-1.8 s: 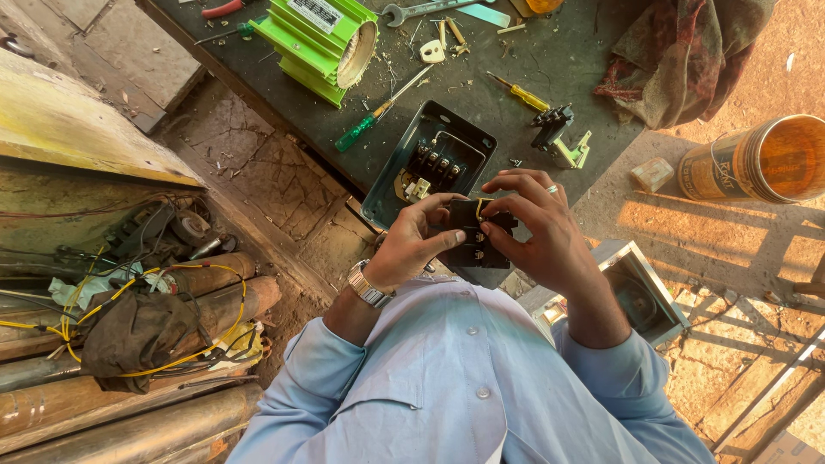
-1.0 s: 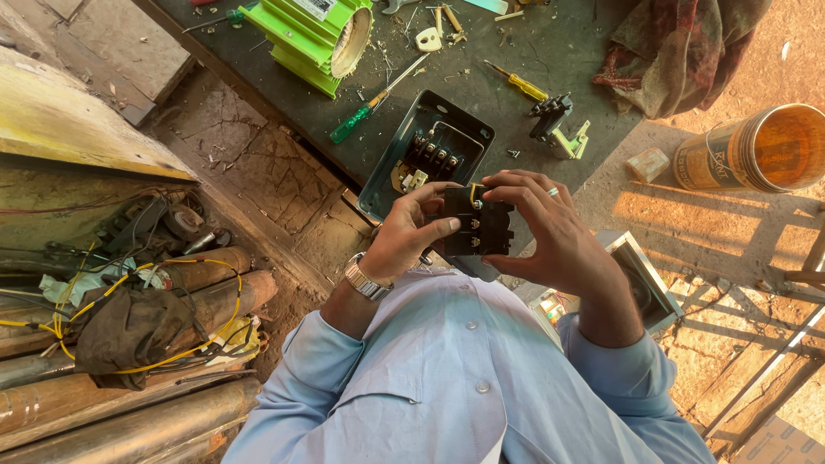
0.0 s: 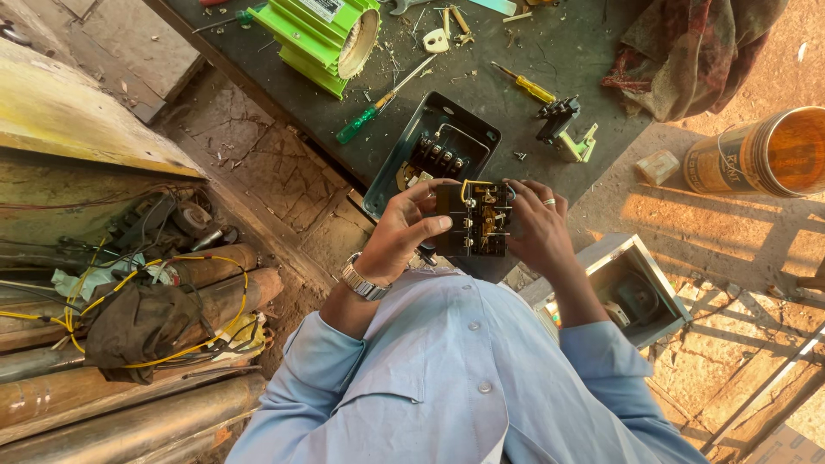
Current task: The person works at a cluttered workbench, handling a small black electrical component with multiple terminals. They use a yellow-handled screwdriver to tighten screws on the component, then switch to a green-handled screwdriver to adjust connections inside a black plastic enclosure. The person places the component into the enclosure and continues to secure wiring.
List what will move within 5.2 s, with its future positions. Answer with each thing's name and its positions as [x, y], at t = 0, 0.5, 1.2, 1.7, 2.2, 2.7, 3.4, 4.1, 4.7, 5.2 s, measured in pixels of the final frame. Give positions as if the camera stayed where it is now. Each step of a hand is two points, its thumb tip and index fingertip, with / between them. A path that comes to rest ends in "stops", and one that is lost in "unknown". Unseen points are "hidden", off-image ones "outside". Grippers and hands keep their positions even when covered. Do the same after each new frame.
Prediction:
left hand: [446, 223]/[457, 187] [460, 227]/[469, 189] [466, 233]/[475, 195] [464, 231]/[475, 194] [463, 231]/[472, 192] [463, 231]/[473, 193] [465, 230]/[476, 195] [458, 226]/[466, 192] [442, 214]/[457, 185] [451, 221]/[461, 184]
right hand: [502, 235]/[505, 192] [505, 230]/[510, 204] [491, 228]/[492, 210] [494, 225]/[497, 207] [494, 223]/[496, 206] [493, 225]/[495, 201] [491, 215]/[493, 201] [514, 134]/[523, 132] [509, 225]/[499, 185] [539, 247]/[551, 180]

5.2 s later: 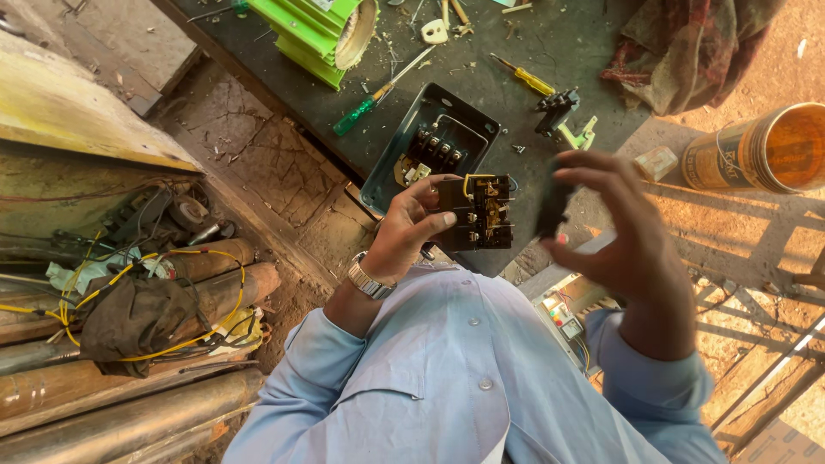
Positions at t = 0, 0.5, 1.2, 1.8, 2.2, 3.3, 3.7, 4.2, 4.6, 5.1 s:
black electrical contactor with terminals: [474, 213] [468, 219] [474, 216] [471, 221] [472, 219] [506, 212] [492, 207] [487, 197] [495, 194] [494, 191]
black contactor cover: [554, 206] [500, 223] [515, 224] [500, 227] [499, 224] [520, 203] [504, 190] [502, 178] stops
left hand: [451, 218]/[461, 180] [458, 225]/[464, 187] [460, 221]/[466, 183] [461, 225]/[469, 189] [460, 223]/[468, 185] [489, 226]/[478, 198] [491, 217]/[481, 197] [489, 209]/[479, 186] stops
right hand: [540, 243]/[553, 177] [497, 261]/[490, 192] [509, 260]/[513, 198] [494, 265]/[492, 203] [490, 263]/[488, 198] [523, 150]/[529, 148] [524, 221]/[523, 212] [504, 209]/[505, 203] [519, 162]/[521, 155] [511, 155]/[512, 150]

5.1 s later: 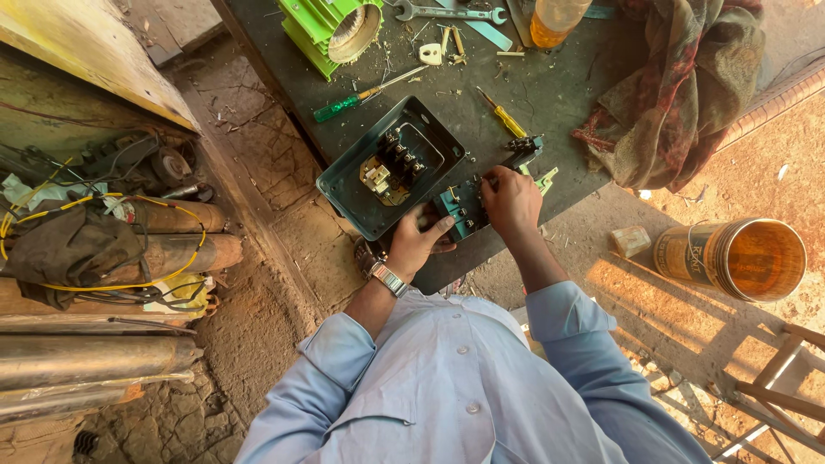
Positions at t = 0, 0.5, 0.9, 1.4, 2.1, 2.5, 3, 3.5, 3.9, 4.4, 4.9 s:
black contactor cover: [473, 204] [472, 208] [470, 216] [464, 218] [468, 219] [469, 223] [472, 210] stops
right hand: [486, 181]/[488, 177] [484, 180]/[484, 172] [468, 191]/[468, 184] [468, 197]/[462, 188] [466, 191]/[467, 185] [464, 190]/[462, 184] [484, 175]/[479, 168] [485, 197]/[482, 196] [482, 234]/[481, 228] [479, 233]/[488, 226] [515, 118]/[520, 107]

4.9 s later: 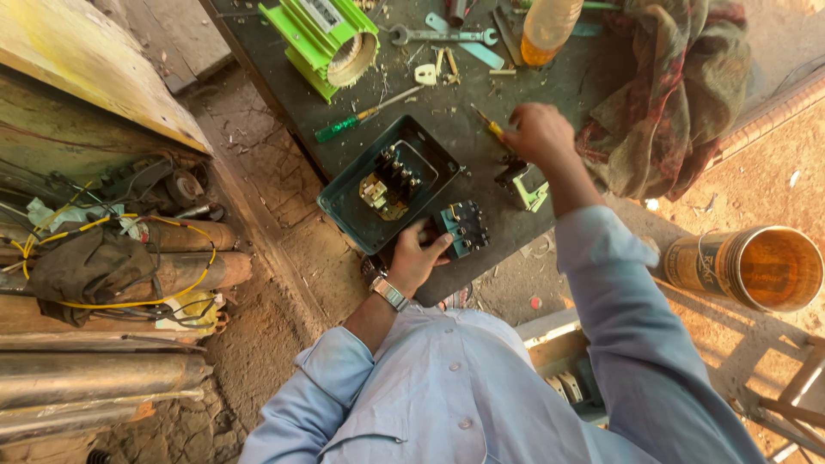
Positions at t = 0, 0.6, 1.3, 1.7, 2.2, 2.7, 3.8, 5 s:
yellow-handled screwdriver: [494, 128] [521, 167] [518, 228] [516, 230] [496, 223] [494, 219] [496, 221] [472, 221]
left hand: [450, 236]/[443, 221] [450, 233]/[444, 217] [452, 246]/[441, 212] [449, 237]/[444, 239] [459, 241]/[448, 190] [463, 236]/[458, 194] stops
right hand: [508, 135]/[513, 126] [528, 175]/[530, 159] [520, 231]/[543, 208] [507, 237]/[545, 219] [488, 228]/[518, 209] [484, 224]/[510, 206] [489, 222]/[512, 208] [483, 227]/[489, 201]

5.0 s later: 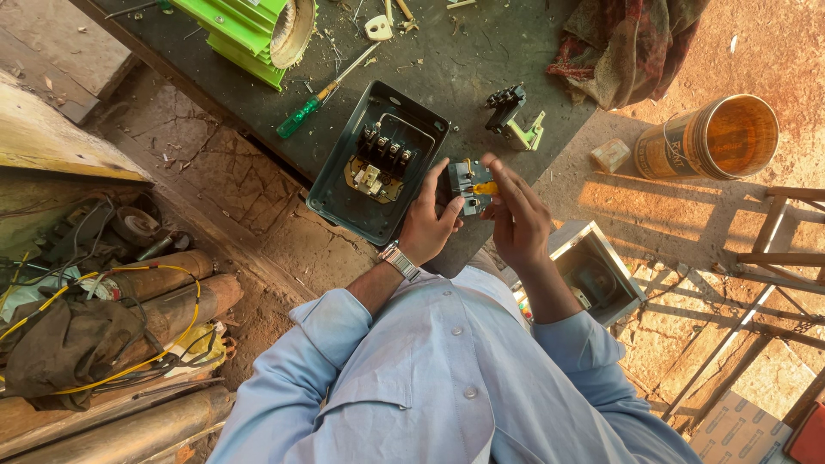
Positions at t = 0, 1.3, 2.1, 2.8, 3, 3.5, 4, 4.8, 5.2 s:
left hand: [463, 201]/[446, 159] [467, 214]/[450, 160] [468, 221]/[446, 158] [468, 221]/[446, 158] [468, 219]/[443, 158] [471, 217]/[443, 159] [472, 216]/[445, 158] [474, 221]/[446, 160] [476, 221]/[447, 162]
right hand: [494, 190]/[497, 162] [501, 185]/[492, 160] [479, 186]/[479, 160] [474, 186]/[466, 162] [470, 179]/[472, 161] [477, 187]/[478, 160] [477, 192]/[476, 174] [481, 190]/[471, 173] [488, 180]/[482, 167]

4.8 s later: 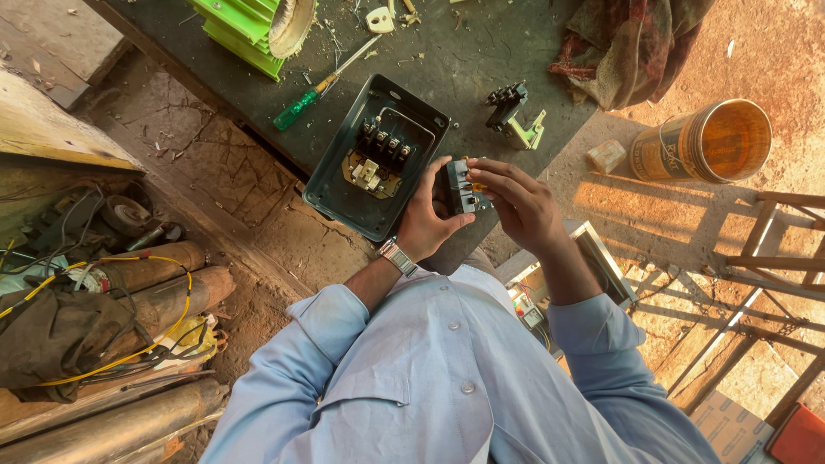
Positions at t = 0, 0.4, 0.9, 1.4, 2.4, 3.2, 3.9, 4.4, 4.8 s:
yellow-handled screwdriver: [478, 187] [482, 180] [543, 165] [520, 161] [505, 165] [496, 168] stops
left hand: [473, 219]/[447, 157] [475, 220]/[448, 159] [468, 223]/[447, 159] [485, 190]/[465, 147] [477, 190]/[475, 172] [475, 190]/[471, 173] stops
right hand: [483, 188]/[474, 171] [490, 178]/[485, 166] [543, 162]/[568, 132] [515, 167]/[534, 132] [503, 172]/[508, 140] [503, 167]/[496, 139] [497, 166]/[493, 143] [494, 169]/[491, 151] [506, 168]/[495, 147]

